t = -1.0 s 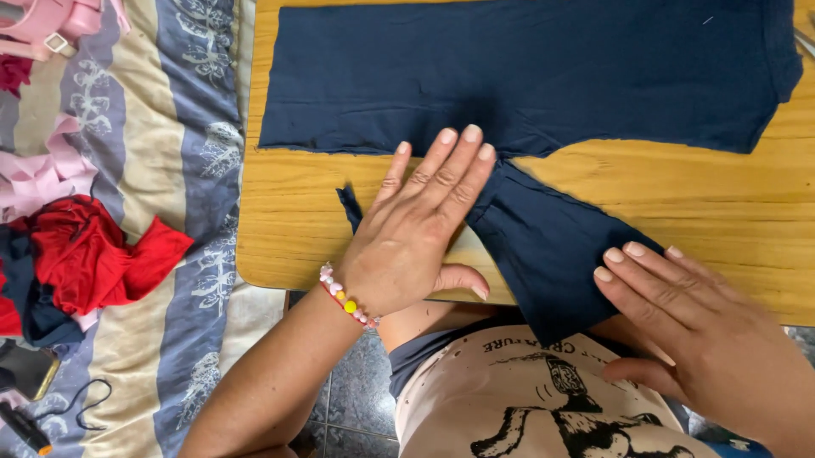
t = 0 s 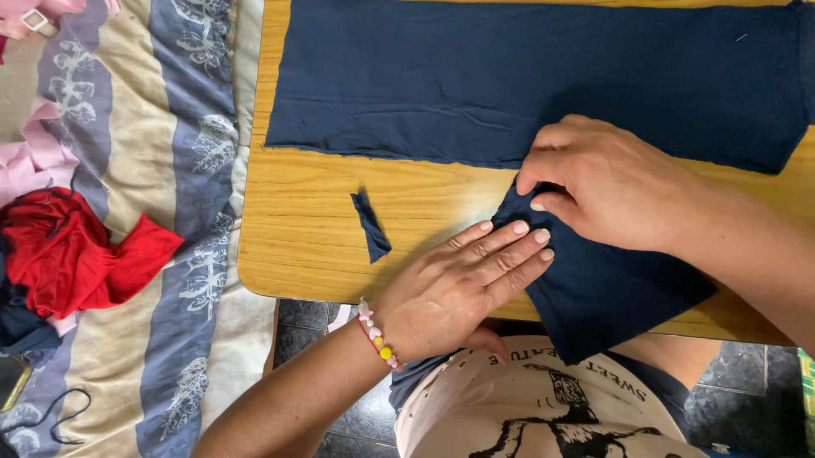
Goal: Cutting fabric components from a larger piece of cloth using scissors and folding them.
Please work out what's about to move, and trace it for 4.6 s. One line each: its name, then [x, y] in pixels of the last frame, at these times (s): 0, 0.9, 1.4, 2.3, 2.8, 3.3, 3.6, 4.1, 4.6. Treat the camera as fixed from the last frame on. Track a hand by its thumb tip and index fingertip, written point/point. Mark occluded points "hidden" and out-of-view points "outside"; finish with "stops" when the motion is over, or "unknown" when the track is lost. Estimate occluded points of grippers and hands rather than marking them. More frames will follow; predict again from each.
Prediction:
small navy fabric piece: [596, 274] [592, 277] [579, 272] [607, 265] [617, 276] [602, 283] stops
black and red handled scissors: outside outside outside outside outside [798, 297] [764, 376] [721, 360] [720, 352]
left hand: [510, 355]/[547, 257] [508, 355]/[548, 258] [522, 369]/[564, 239] [588, 385]/[681, 274] [569, 376]/[632, 268] [593, 357]/[591, 234] [592, 367]/[589, 237] [592, 369]/[586, 237] [600, 373]/[588, 236]
right hand: [536, 200]/[522, 189] [550, 195]/[543, 167] [607, 384]/[613, 243] outside unknown

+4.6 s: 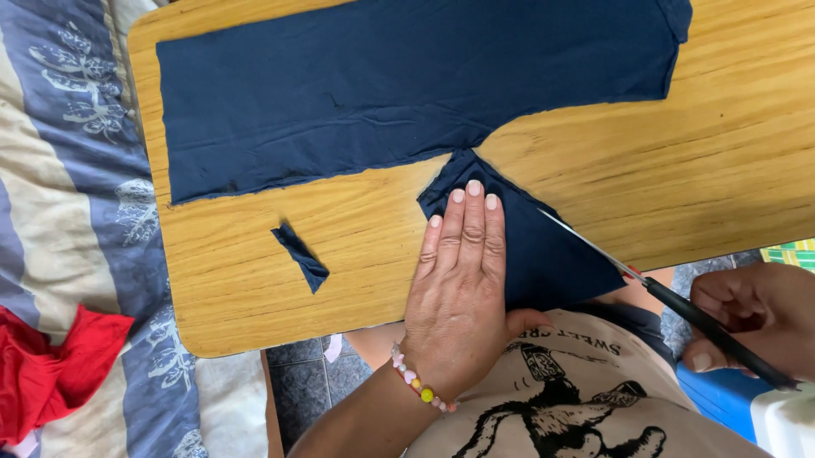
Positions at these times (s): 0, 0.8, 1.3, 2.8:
black and red handled scissors: [637, 276] [631, 267] [625, 265] [615, 248]
right hand: [681, 366]/[731, 341] [656, 357]/[705, 326] [645, 355]/[697, 321] [626, 330]/[689, 304]

